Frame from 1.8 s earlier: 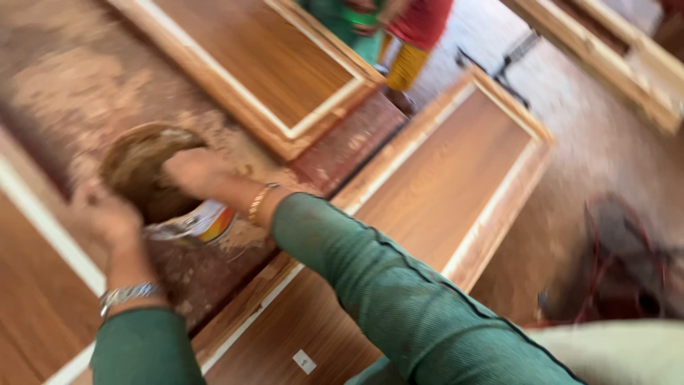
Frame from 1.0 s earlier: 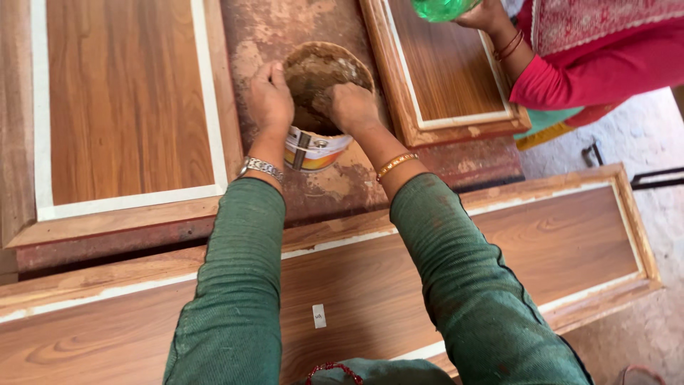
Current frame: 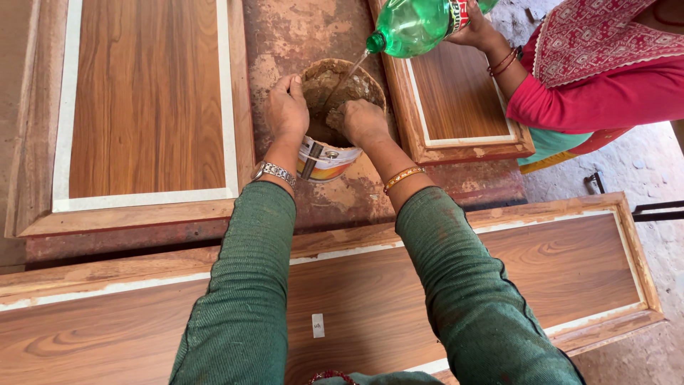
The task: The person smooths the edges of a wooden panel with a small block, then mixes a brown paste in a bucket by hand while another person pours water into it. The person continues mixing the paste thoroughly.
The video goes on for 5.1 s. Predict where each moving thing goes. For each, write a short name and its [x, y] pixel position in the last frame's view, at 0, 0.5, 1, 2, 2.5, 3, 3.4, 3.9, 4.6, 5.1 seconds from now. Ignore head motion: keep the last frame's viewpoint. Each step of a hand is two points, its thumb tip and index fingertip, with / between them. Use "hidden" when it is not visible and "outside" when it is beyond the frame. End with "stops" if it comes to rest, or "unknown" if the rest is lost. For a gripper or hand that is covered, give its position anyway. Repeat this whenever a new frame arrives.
white and orange paint bucket: [336, 119] [338, 119] [345, 137] [353, 147] [357, 142] [355, 145] [352, 150] [355, 141] [354, 147] [359, 138]
flat paste-covered scraper: [335, 119] [335, 119] [341, 156] hidden hidden hidden [357, 169] hidden hidden hidden
left hand: [296, 77]/[296, 77] [297, 78]/[295, 78] [315, 116]/[308, 104] [329, 125]/[327, 111] [329, 127]/[324, 112] [333, 127]/[328, 113] [336, 129]/[330, 116] [334, 130]/[328, 116] [328, 136]/[324, 123] [338, 137]/[333, 122]
right hand: [339, 122]/[342, 115] [338, 120]/[341, 115] [340, 150]/[349, 155] [341, 164]/[340, 159] [345, 131]/[345, 132] [349, 139]/[349, 144] [354, 161]/[355, 165] [321, 129]/[318, 130] [360, 170]/[363, 168] [345, 130]/[347, 129]

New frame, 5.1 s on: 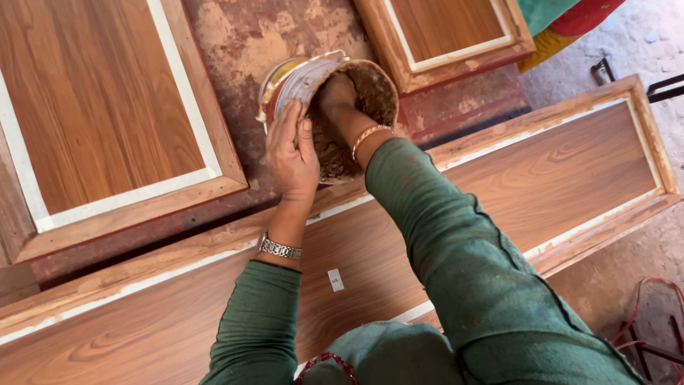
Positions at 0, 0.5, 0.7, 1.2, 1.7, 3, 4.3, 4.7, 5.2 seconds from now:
white and orange paint bucket: [330, 115] [334, 113] [340, 116] [332, 128] [340, 135] [348, 126] [337, 106] [336, 87] [333, 85]
flat paste-covered scraper: hidden hidden hidden hidden hidden hidden [340, 128] [331, 106] [332, 99]
left hand: [305, 119]/[296, 102] [309, 118]/[300, 100] [306, 117]/[299, 101] [301, 123]/[293, 108] [323, 141]/[313, 123] [334, 144]/[325, 125] [306, 92]/[300, 79] [293, 55]/[291, 47] [290, 49]/[287, 46]
right hand: [321, 89]/[323, 86] [299, 84]/[296, 83] [305, 112]/[298, 106] [347, 126]/[344, 125] [334, 148]/[340, 146] [321, 140]/[321, 130] [329, 111]/[321, 114] [343, 103]/[340, 104] [345, 103]/[340, 103]

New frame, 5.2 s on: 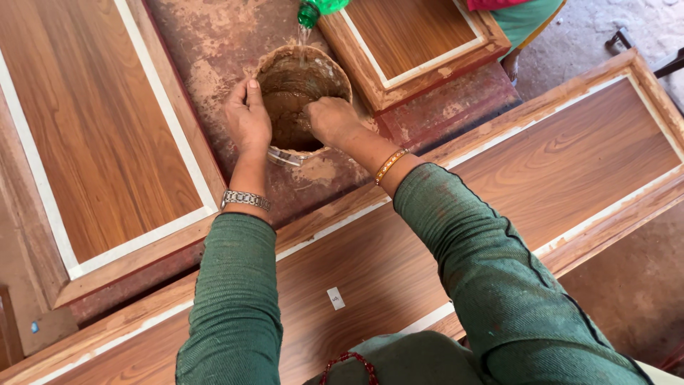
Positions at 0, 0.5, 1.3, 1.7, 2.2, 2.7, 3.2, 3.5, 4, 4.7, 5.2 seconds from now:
white and orange paint bucket: [299, 105] [298, 108] [309, 139] [308, 139] [311, 136] [304, 138] [348, 144] [327, 133] [307, 138] [297, 148] [295, 149]
flat paste-covered scraper: [303, 118] [304, 128] [317, 141] [323, 147] hidden hidden hidden hidden [332, 166] [357, 175] [357, 127]
left hand: [252, 79]/[251, 77] [253, 85]/[250, 79] [294, 133]/[285, 117] [297, 132]/[289, 116] [291, 127]/[283, 113] [291, 125]/[283, 111] [315, 143]/[310, 128] [294, 130]/[293, 116] [280, 134]/[272, 121] [283, 134]/[274, 122] [294, 138]/[283, 124]
right hand: [317, 119]/[313, 120] [319, 126]/[316, 126] [306, 140]/[311, 133] [309, 149]/[311, 146] [318, 125]/[314, 114] [334, 143]/[336, 133] [330, 136]/[330, 130] [328, 147]/[328, 146] [343, 167]/[338, 162] [386, 177]/[371, 176] [362, 130]/[361, 122]

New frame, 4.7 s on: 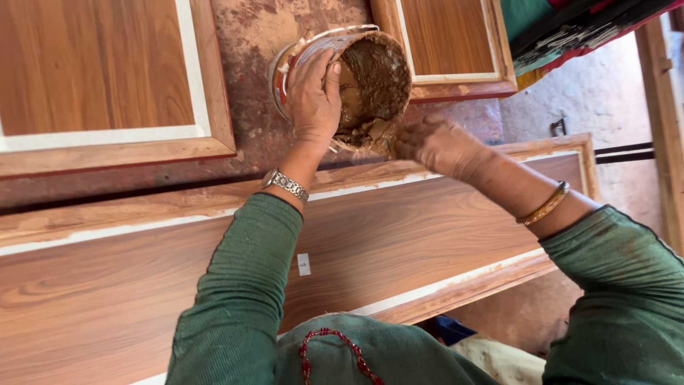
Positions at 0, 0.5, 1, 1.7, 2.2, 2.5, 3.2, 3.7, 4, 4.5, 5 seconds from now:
white and orange paint bucket: [342, 88] [338, 89] [327, 80] [349, 85] [355, 83] [360, 85] [362, 85] [370, 83] [367, 86] [365, 86] [358, 87]
flat paste-covered scraper: [387, 140] [396, 97] [375, 116] [353, 127] hidden hidden hidden hidden hidden hidden hidden
left hand: [336, 67]/[330, 51] [344, 76]/[336, 59] [350, 80]/[343, 61] [339, 75]/[338, 58] [340, 76]/[336, 58] [354, 81]/[353, 65] [331, 79]/[326, 61] [342, 84]/[336, 65] [345, 83]/[340, 65] [335, 80]/[329, 61] [321, 75]/[318, 57]
right hand: [416, 151]/[399, 146] [401, 101]/[401, 93] [374, 126]/[366, 118] [367, 138]/[370, 143] [350, 143]/[352, 145] [325, 131]/[325, 130] [346, 103]/[344, 93] [311, 124]/[310, 123] [324, 96]/[325, 92] [321, 80]/[316, 67] [325, 60]/[320, 63]

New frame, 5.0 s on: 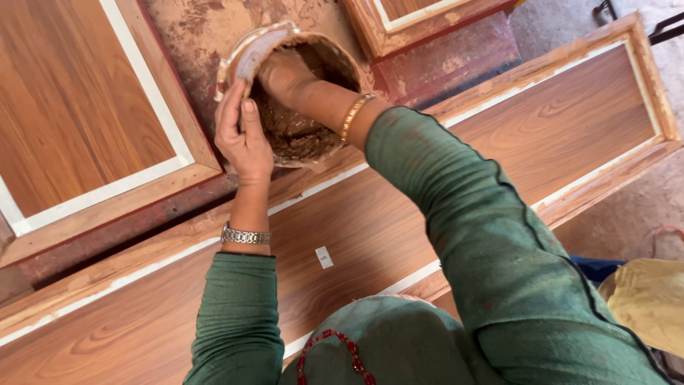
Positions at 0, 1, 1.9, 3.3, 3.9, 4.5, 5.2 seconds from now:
white and orange paint bucket: [291, 94] [287, 102] [289, 101] [276, 100] [271, 100] [266, 99] [264, 109]
flat paste-covered scraper: hidden hidden hidden [351, 85] [363, 72] [337, 99] [319, 61]
left hand: [247, 96]/[239, 77] [260, 101]/[252, 84] [285, 113]/[278, 96] [254, 88]/[245, 73] [253, 86]/[243, 70] [243, 85]/[233, 70] [261, 94]/[249, 78]
right hand: [264, 65]/[263, 69] [299, 126]/[307, 118] [306, 129]/[308, 127] [352, 78]/[359, 90] [372, 64]/[385, 64] [357, 125]/[328, 110] [326, 57]/[338, 50]

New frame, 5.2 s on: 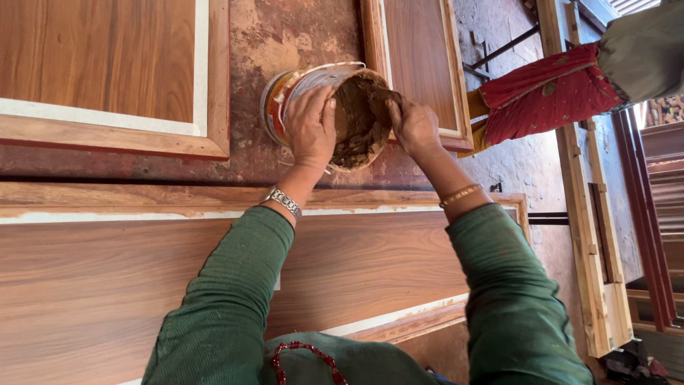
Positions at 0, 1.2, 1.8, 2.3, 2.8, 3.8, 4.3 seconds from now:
white and orange paint bucket: [329, 113] [333, 126] [346, 132] [353, 131] [356, 121] [358, 133] [358, 132]
flat paste-covered scraper: [383, 102] [343, 130] hidden hidden hidden hidden hidden
left hand: [334, 101]/[331, 86] [316, 124]/[314, 108] [317, 127]/[314, 110] [321, 126]/[317, 109] stops
right hand: [392, 101]/[399, 101] [360, 136]/[349, 127] [346, 165]/[340, 158] [315, 141]/[308, 129] [319, 143]/[314, 135] [312, 146]/[320, 146] [323, 143]/[325, 127]

